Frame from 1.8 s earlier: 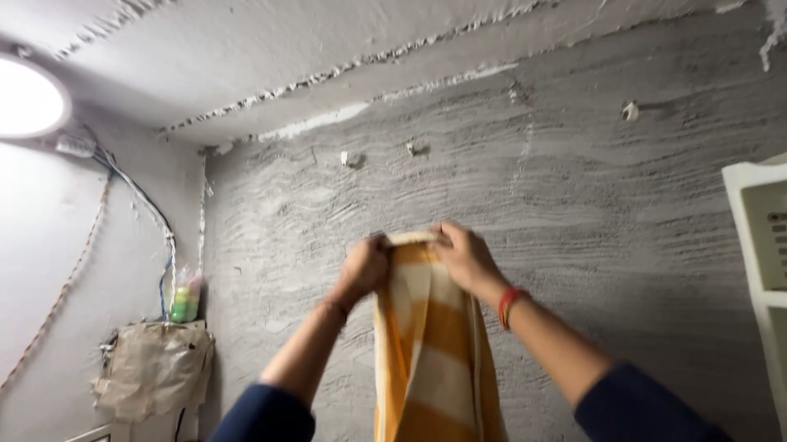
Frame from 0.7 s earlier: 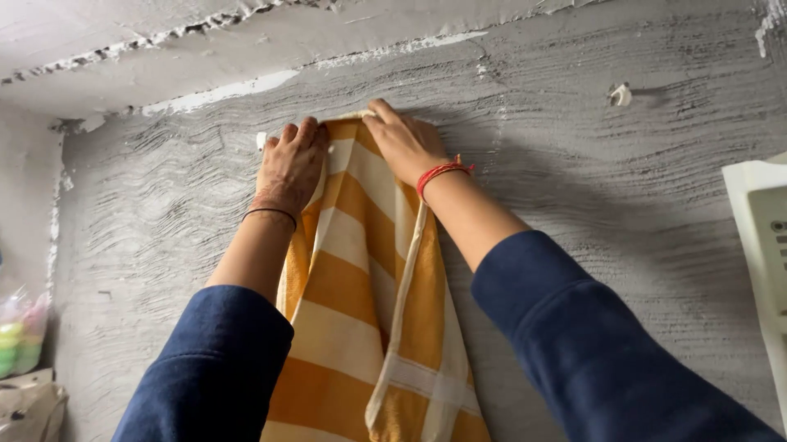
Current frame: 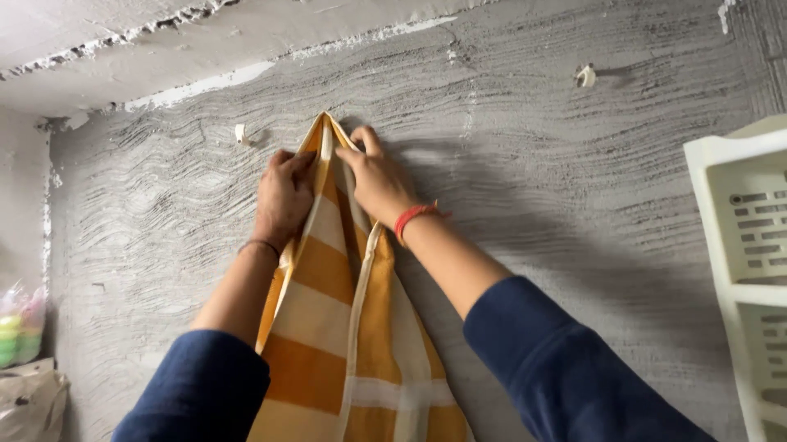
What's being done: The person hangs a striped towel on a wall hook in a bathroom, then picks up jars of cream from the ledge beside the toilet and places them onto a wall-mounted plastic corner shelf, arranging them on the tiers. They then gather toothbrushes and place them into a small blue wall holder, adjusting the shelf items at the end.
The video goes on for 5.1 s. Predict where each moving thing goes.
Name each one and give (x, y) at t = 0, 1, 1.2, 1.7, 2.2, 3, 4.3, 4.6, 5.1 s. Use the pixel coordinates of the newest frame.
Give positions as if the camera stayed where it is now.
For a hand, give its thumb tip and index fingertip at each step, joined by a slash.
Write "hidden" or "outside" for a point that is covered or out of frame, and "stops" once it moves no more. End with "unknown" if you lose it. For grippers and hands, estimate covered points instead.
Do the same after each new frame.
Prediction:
orange and white striped towel: (347, 313) (327, 349) (320, 352) (324, 377) (332, 351) (327, 384) (340, 370) (340, 370) hidden
left hand: (315, 158)/(318, 142) (294, 402)/(258, 358) (279, 436)/(287, 416) outside outside outside outside outside outside
right hand: (349, 158)/(322, 132) (437, 418)/(429, 371) outside/(404, 365) outside/(472, 429) outside outside outside outside outside

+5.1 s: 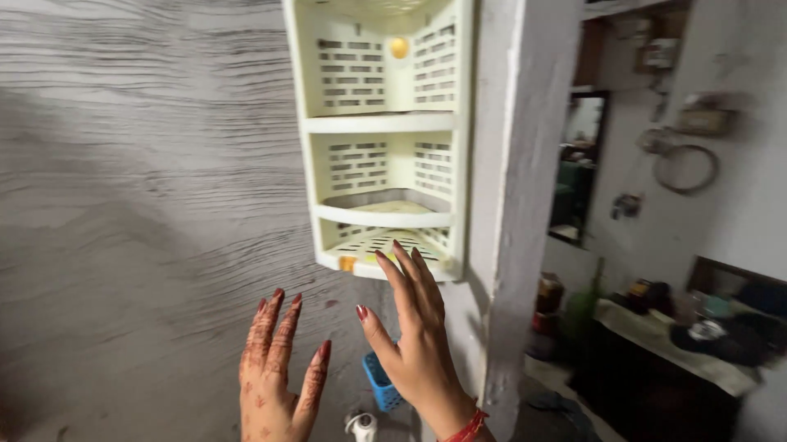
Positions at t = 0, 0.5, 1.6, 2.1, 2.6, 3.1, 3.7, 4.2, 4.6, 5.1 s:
left hand: (324, 350)/(295, 301) (341, 255)/(318, 207) (357, 228)/(317, 175) (345, 247)/(314, 205) (343, 250)/(311, 206) (345, 229)/(308, 181) (322, 238)/(282, 185) (85, 327)/outside outside outside
right hand: (363, 311)/(381, 256) (379, 264)/(407, 207) (395, 223)/(434, 163) (390, 235)/(429, 182) (387, 236)/(421, 183) (381, 226)/(420, 167) (364, 224)/(400, 166) (142, 290)/(179, 213) outside outside

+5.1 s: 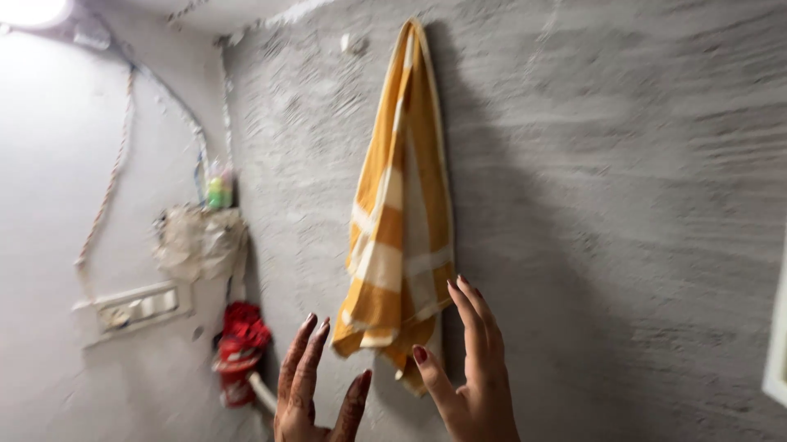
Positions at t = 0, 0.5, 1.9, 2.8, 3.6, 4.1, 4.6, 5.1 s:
left hand: (364, 375)/(322, 325) outside outside outside outside outside outside outside
right hand: (418, 348)/(458, 286) outside/(228, 410) outside outside/(210, 329) outside outside outside outside

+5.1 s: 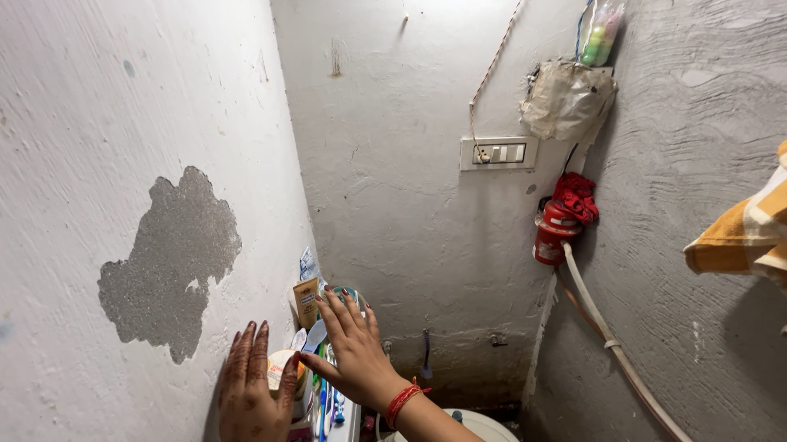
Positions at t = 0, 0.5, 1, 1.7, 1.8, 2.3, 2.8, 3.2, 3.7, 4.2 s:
yellow-lidded orange cream jar: (285, 377) (285, 377) (285, 377) (285, 377) (288, 380) (293, 368) (367, 300) (442, 287) (496, 297) (519, 326)
left hand: (291, 362)/(259, 327) (312, 385)/(286, 348) (311, 433)/(273, 399) (310, 421)/(260, 401) (310, 426)/(259, 406) (322, 411)/(257, 386) (364, 329)/(341, 299) (429, 312)/(416, 281) (470, 323)/(467, 294) (457, 338)/(495, 327)
right hand: (302, 357)/(323, 299) (357, 387)/(373, 328) (363, 419)/(374, 356) (300, 421)/(311, 345) (297, 421)/(309, 349) (301, 401)/(308, 346) (395, 312)/(379, 287) (467, 301)/(454, 276) (523, 318)/(516, 288) (544, 359)/(559, 310)

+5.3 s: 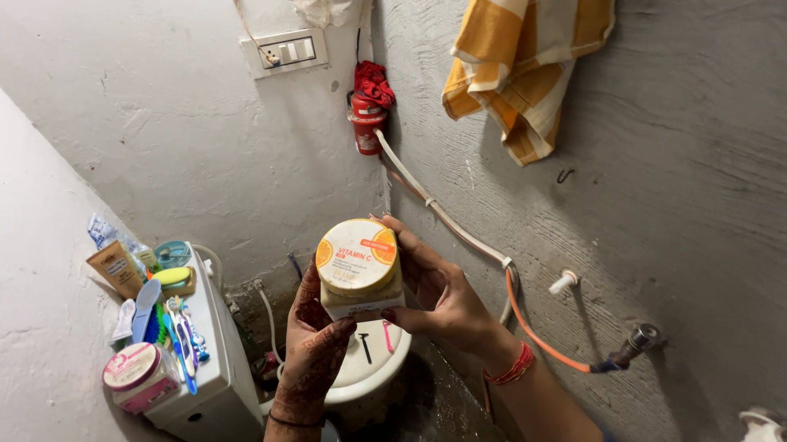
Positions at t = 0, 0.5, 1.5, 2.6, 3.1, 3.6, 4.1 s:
yellow-lidded orange cream jar: (359, 270) (376, 264) (373, 188) (473, 193) (508, 190) (567, 185) (642, 195)
left hand: (347, 318)/(326, 251) (358, 308)/(345, 243) (326, 202)/(363, 204) (423, 198)/(461, 213) (456, 194)/(492, 208) (509, 184)/(549, 199) (572, 186)/(617, 205)
right hand: (386, 322)/(385, 219) (402, 321)/(413, 218) (386, 201)/(404, 174) (481, 207)/(515, 191) (515, 206)/(552, 185) (579, 210)/(619, 187) (651, 224)/(707, 205)

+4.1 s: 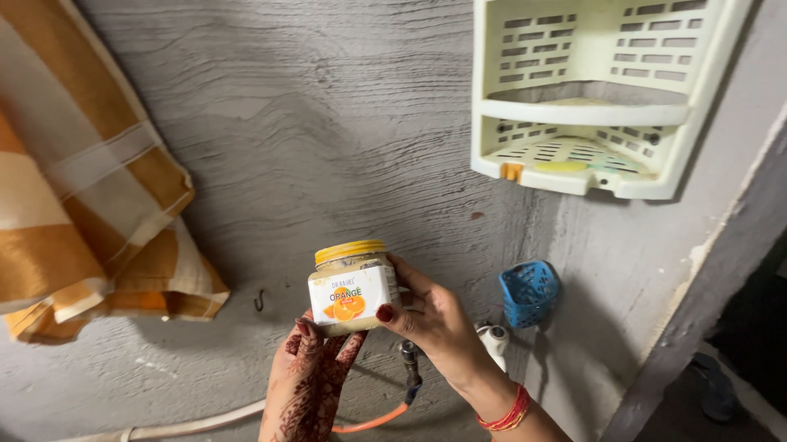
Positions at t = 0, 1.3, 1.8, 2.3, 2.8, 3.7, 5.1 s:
yellow-lidded orange cream jar: (353, 289) (467, 254) (486, 249) (500, 248) (528, 196) (563, 68) (539, 78)
left hand: (297, 320)/(335, 297) (416, 272)/(444, 260) (436, 265)/(464, 256) (458, 259)/(474, 243) (499, 228)/(498, 175) (540, 99)/(527, 47) (496, 138)/(499, 93)
right hand: (386, 314)/(385, 260) (499, 283)/(507, 234) (516, 281)/(528, 233) (527, 281)/(544, 223) (553, 229)/(566, 169) (586, 83)/(583, 55) (540, 90)/(554, 82)

